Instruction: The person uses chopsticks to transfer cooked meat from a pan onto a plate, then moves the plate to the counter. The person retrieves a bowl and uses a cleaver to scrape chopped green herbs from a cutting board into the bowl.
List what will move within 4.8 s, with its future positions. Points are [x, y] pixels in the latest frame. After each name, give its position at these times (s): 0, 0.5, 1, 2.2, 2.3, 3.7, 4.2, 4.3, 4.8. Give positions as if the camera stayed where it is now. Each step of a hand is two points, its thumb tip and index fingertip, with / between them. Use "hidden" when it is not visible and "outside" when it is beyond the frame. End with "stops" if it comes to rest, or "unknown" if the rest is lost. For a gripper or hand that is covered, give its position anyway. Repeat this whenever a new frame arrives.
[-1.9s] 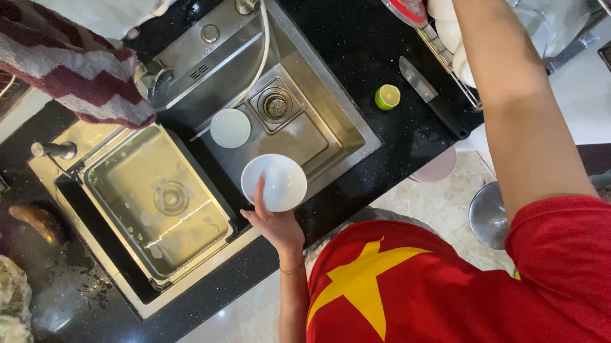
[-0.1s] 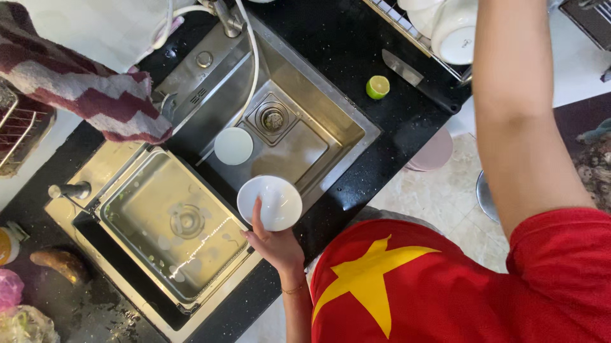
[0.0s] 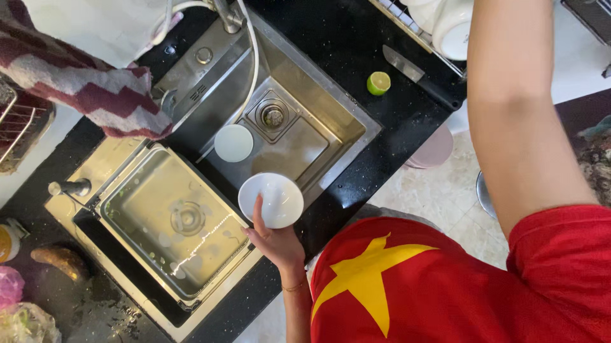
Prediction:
small white bowl: [270, 200] [275, 203] [289, 186] [292, 160] [301, 160] outside outside outside outside
left hand: [242, 230]/[259, 196] [244, 232]/[264, 197] [263, 215]/[279, 183] [304, 247]/[305, 238] [311, 253]/[311, 245] outside outside outside outside

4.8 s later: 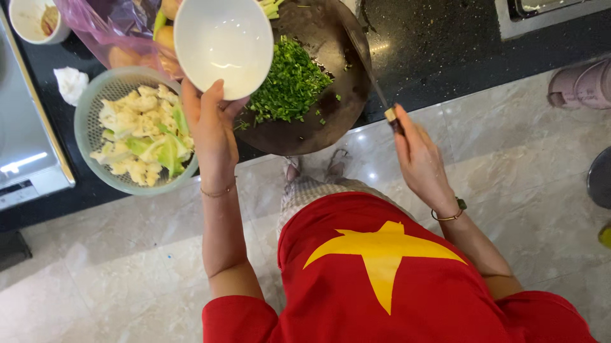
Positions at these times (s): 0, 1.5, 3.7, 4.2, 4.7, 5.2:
small white bowl: [224, 44] outside stops
cleaver with dark handle: [374, 81] [316, 96] outside [396, 33] [397, 69] [380, 104]
left hand: [215, 82]/[205, 58] outside unknown
right hand: [395, 137]/[398, 105] [368, 139]/[355, 123] [488, 43]/[453, 58] [471, 111]/[464, 70] [458, 155]/[443, 117] [413, 175]/[414, 147]

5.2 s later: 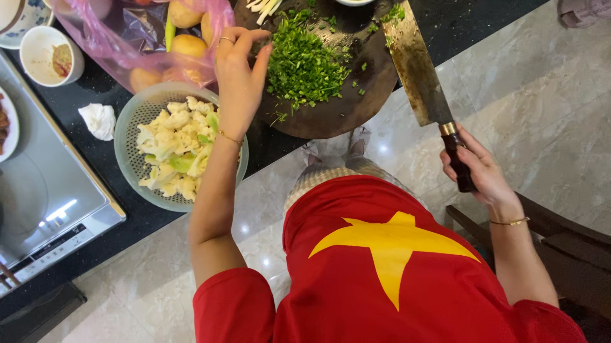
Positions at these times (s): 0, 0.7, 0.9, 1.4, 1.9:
cleaver with dark handle: [428, 88] [370, 96] [369, 94] [385, 89] [431, 59]
chopped green herbs: [305, 65] [313, 61] [313, 61] [313, 54] [365, 6]
left hand: [269, 49]/[263, 33] [300, 79]/[283, 39] [303, 75]/[288, 36] [286, 71]/[276, 33] [293, 39]/[278, 2]
right hand: [458, 150]/[451, 122] [407, 132]/[390, 110] [408, 129]/[389, 109] [434, 124]/[407, 109] [490, 100]/[451, 90]

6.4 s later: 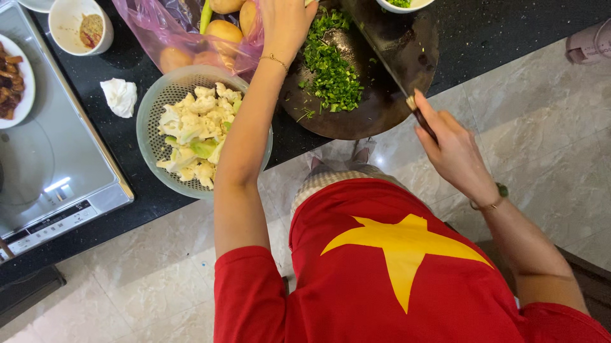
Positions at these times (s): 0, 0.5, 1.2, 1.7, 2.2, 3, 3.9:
cleaver with dark handle: [390, 69] [393, 71] [395, 88] [424, 113] [449, 111] [377, 117] [394, 110]
chopped green herbs: [333, 71] [333, 71] [330, 79] [334, 83] [333, 85] [333, 77] [347, 65]
right hand: [419, 131]/[420, 92] [429, 127]/[427, 91] [446, 136]/[436, 103] [453, 180]/[451, 148] [458, 181]/[463, 152] [409, 171]/[403, 143] [437, 161]/[413, 136]

